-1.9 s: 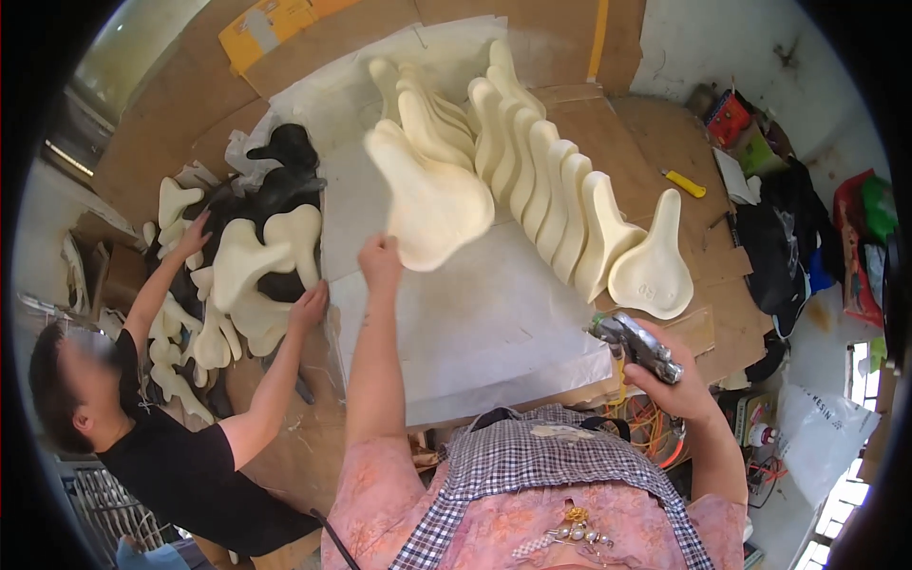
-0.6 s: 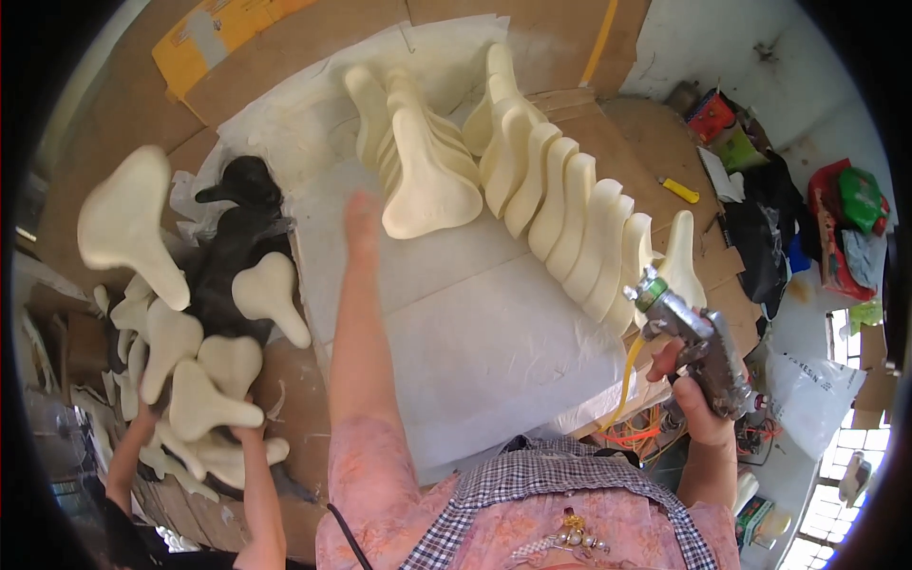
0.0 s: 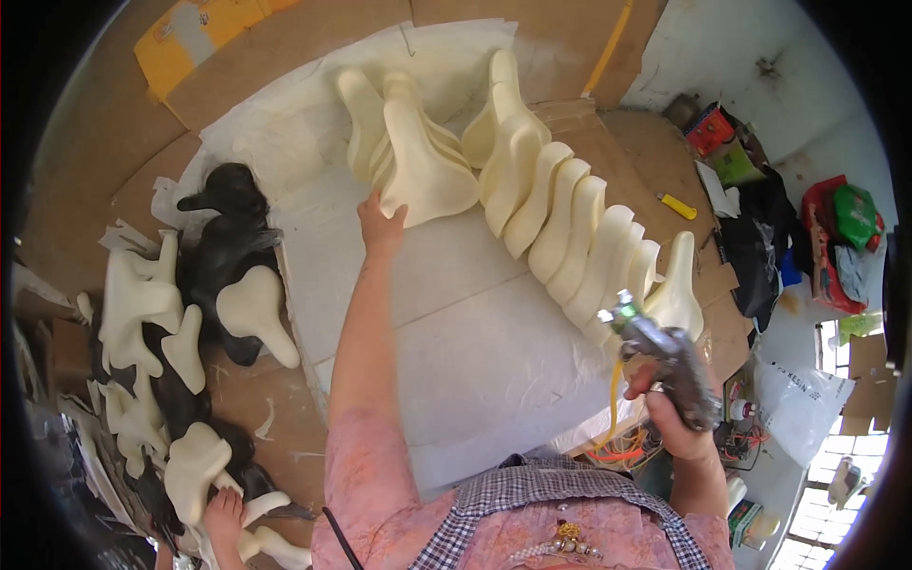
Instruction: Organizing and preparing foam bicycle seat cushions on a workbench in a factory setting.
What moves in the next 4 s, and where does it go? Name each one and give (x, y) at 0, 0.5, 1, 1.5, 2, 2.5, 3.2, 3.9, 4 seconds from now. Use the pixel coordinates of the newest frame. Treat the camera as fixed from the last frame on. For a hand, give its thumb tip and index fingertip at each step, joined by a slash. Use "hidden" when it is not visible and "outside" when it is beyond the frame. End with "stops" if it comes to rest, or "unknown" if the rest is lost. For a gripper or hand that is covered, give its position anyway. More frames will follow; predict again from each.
metal spray gun: (667, 359) (660, 332) (666, 309) (636, 268) (625, 360) (744, 474) (787, 442) (771, 413) (771, 412)
cream foam seat cushion: (425, 171) (85, 298) hidden hidden hidden hidden hidden hidden hidden
cream foam seat cushion: hidden (401, 156) (134, 234) hidden hidden hidden hidden hidden hidden
cream foam seat cushion: hidden hidden (422, 132) (283, 140) hidden hidden hidden hidden hidden
cream foam seat cushion: (363, 125) (363, 125) (363, 125) (363, 125) (413, 149) hidden hidden hidden hidden
cream foam seat cushion: (677, 292) (677, 292) (677, 292) (677, 292) (677, 292) (677, 292) (670, 336) hidden hidden
cream foam seat cushion: (648, 295) (648, 295) (648, 295) (648, 295) (648, 295) (648, 295) (648, 295) (646, 314) (651, 308)
left hand: (393, 197)/(385, 191) (381, 180)/(373, 172) (361, 154)/(347, 142) (283, 172)/(279, 168) (359, 165)/(349, 158) (604, 285)/(608, 255) (645, 318)/(641, 312) (618, 322)/(615, 317) (608, 322)/(605, 316)
right hand: (646, 401)/(665, 334) (643, 369)/(663, 301) (638, 353)/(657, 284) (614, 310)/(625, 243) (615, 386)/(625, 335) (731, 500)/(745, 459) (781, 460)/(787, 426) (766, 433)/(769, 401) (764, 432)/(767, 400)

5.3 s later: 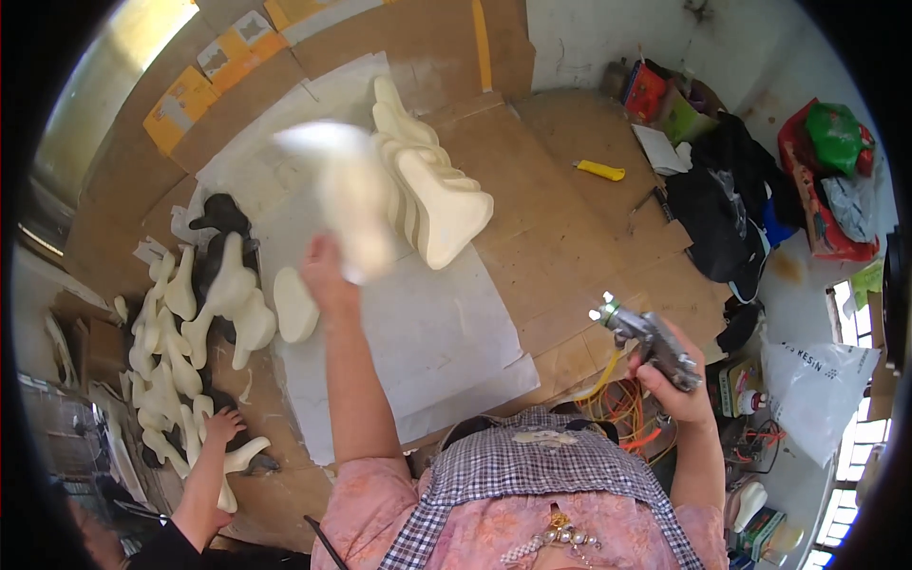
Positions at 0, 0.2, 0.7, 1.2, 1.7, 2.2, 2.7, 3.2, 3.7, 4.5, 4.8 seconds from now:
metal spray gun: (651, 342) (652, 330) (643, 277) (595, 253) (572, 272) (576, 275) (578, 269) (565, 230) (588, 211) (555, 214) (550, 220)
cream foam seat cushion: (352, 197) (151, 271) hidden hidden hidden hidden hidden hidden hidden hidden hidden
cream foam seat cushion: (445, 211) (445, 211) (162, 183) hidden hidden hidden hidden hidden hidden hidden hidden
cream foam seat cushion: hidden hidden (424, 195) (424, 195) (415, 201) (134, 259) hidden hidden hidden hidden hidden
cream foam seat cushion: hidden hidden hidden hidden hidden (420, 189) (243, 185) hidden hidden hidden hidden
cream foam seat cushion: hidden hidden hidden hidden hidden (359, 136) (359, 136) (377, 172) hidden hidden hidden
cream foam seat cushion: hidden hidden hidden hidden hidden hidden (396, 136) (396, 136) (403, 176) hidden hidden
cream foam seat cushions: hidden hidden hidden hidden hidden hidden hidden hidden (405, 122) (382, 157) (406, 151)
left hand: (334, 239)/(337, 231) (368, 243)/(368, 233) (344, 213)/(339, 206) (374, 226)/(372, 221) (409, 241)/(391, 233) (398, 216)/(385, 194) (301, 200)/(306, 194) (375, 212)/(364, 194) (367, 195)/(362, 183) (344, 170)/(338, 159) (378, 157)/(382, 147)
right hand: (637, 375)/(642, 323) (644, 365)/(648, 307) (633, 315)/(630, 256) (587, 286)/(584, 238) (569, 300)/(569, 252) (569, 307)/(569, 257) (572, 303)/(572, 252) (556, 269)/(552, 210) (579, 241)/(582, 191) (543, 236)/(550, 204) (538, 238)/(543, 214)

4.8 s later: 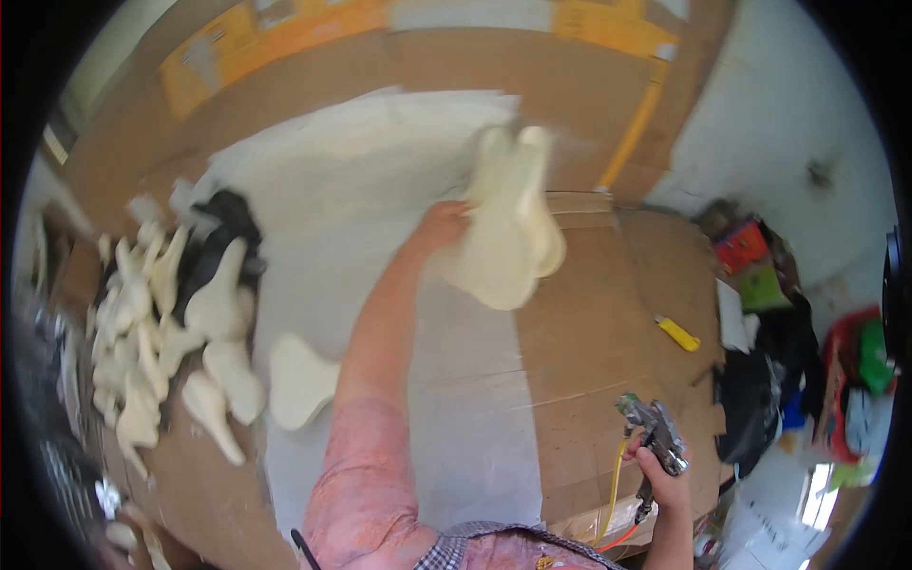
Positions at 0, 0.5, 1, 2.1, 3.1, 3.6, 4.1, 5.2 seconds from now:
metal spray gun: (657, 433) (616, 423) (594, 427) (533, 442) (524, 455) (532, 472) (533, 475) (518, 439)
cream foam seat cushion: (302, 380) (302, 380) (339, 349) hidden hidden hidden hidden hidden
cream foam seat cushions: (506, 228) (227, 189) (157, 261) hidden hidden hidden hidden hidden
left hand: (472, 225)/(481, 213) (215, 278)/(198, 276) (323, 391)/(315, 387) outside outside outside outside outside
right hand: (640, 453)/(650, 417) (605, 445)/(607, 409) (586, 452)/(583, 417) (539, 460)/(518, 436) (537, 470)/(513, 452) (541, 485)/(521, 460) (540, 488)/(521, 464) (532, 454)/(510, 434)

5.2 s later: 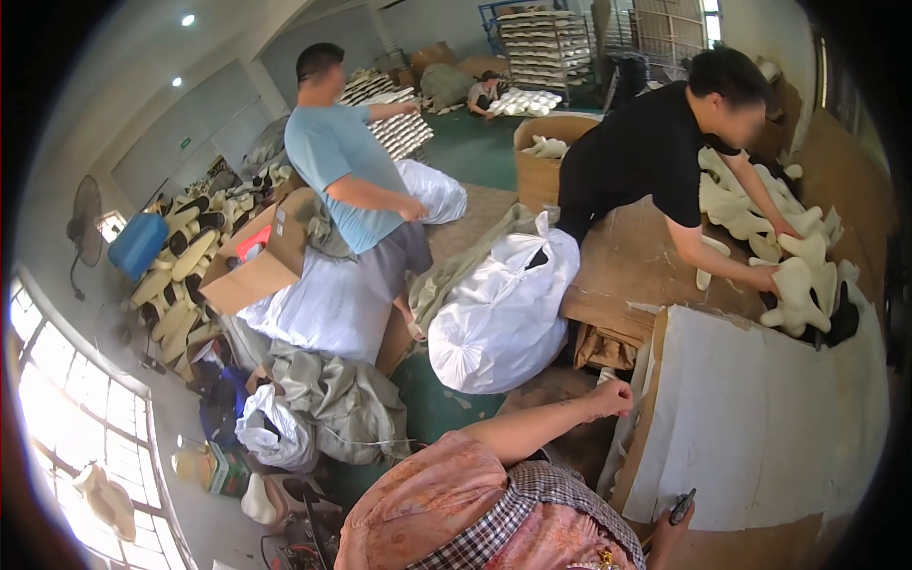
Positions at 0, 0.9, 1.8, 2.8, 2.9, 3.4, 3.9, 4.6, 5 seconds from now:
metal spray gun: (683, 506) (679, 504) (679, 501) (676, 503) (675, 503) (676, 501) (672, 498) (672, 496) (663, 509)
left hand: (631, 405)/(627, 407) (614, 407)/(611, 407) (603, 406)/(601, 409) (602, 420)/(601, 422) (602, 420)/(600, 421) (599, 419)/(597, 420) (591, 420)/(588, 418) (588, 425)/(586, 423) (573, 431)/(572, 431)
right hand: (666, 515)/(688, 501) (663, 512)/(688, 497) (664, 511)/(690, 495) (662, 510)/(690, 494) (661, 510)/(690, 495) (662, 510)/(689, 494) (660, 507)/(685, 491) (659, 508)/(685, 491) (647, 514)/(677, 500)

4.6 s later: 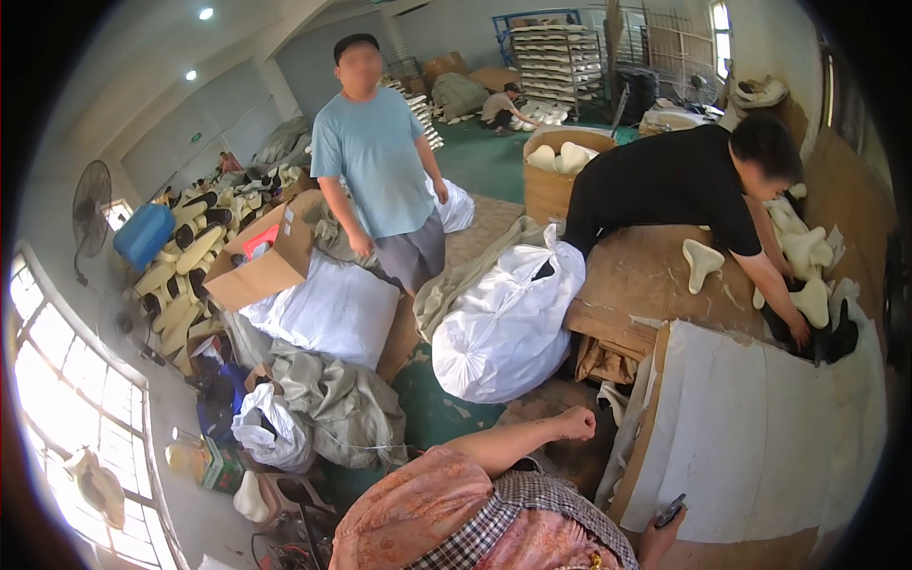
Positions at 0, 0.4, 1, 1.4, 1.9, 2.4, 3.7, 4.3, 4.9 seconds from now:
metal spray gun: (670, 510) (661, 523) (669, 534) outside outside hidden hidden hidden hidden
olive green woven sack: (467, 274) (467, 274) (467, 274) (467, 274) (467, 274) (467, 274) (491, 281) (502, 284) (498, 295)
left hand: (591, 436)/(589, 434) (576, 442)/(575, 441) (577, 436)/(574, 439) (596, 425)/(593, 427) (543, 362)/(542, 366) (491, 232)/(475, 200) (486, 312)/(474, 305) (490, 322)/(489, 318) (464, 312)/(460, 311)
right hand: (656, 522)/(683, 506) (644, 527)/(674, 515) (649, 540)/(678, 532) outside outside (628, 376)/(638, 363) (526, 273)/(520, 271) (547, 293)/(544, 294) (541, 331)/(539, 333)

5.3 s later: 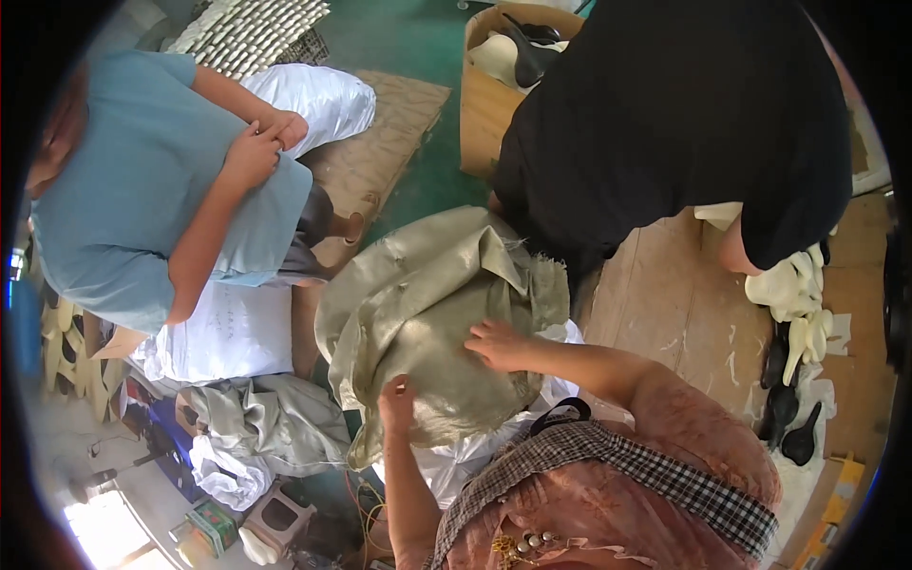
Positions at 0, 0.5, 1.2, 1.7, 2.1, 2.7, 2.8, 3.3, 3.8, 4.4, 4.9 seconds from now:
olive green woven sack: (435, 328) (428, 339) (436, 340) (432, 319) (426, 311) (439, 325) (451, 323) (421, 304) stops
nested row of foam cushions: hidden hidden hidden (406, 248) (406, 248) (406, 248) (406, 248) (395, 258) (398, 255) (389, 257) (398, 252)
left hand: (401, 389)/(395, 380) (360, 389)/(356, 383) (377, 377)/(351, 363) (418, 321)/(411, 306) (315, 289)/(284, 277) (389, 290)/(391, 282) (396, 284)/(398, 278) (336, 326)/(327, 324) (338, 305)/(312, 308) (346, 289)/(325, 291) (365, 280)/(329, 269)
right hand: (479, 360)/(465, 347) (479, 339)/(466, 319) (448, 262)/(446, 259) (391, 209)/(393, 209) (400, 209)/(399, 208) (436, 267)/(432, 262) (437, 267)/(431, 263) (471, 228)/(471, 208) (477, 224)/(476, 204) (482, 219)/(479, 200) (462, 232)/(459, 214)

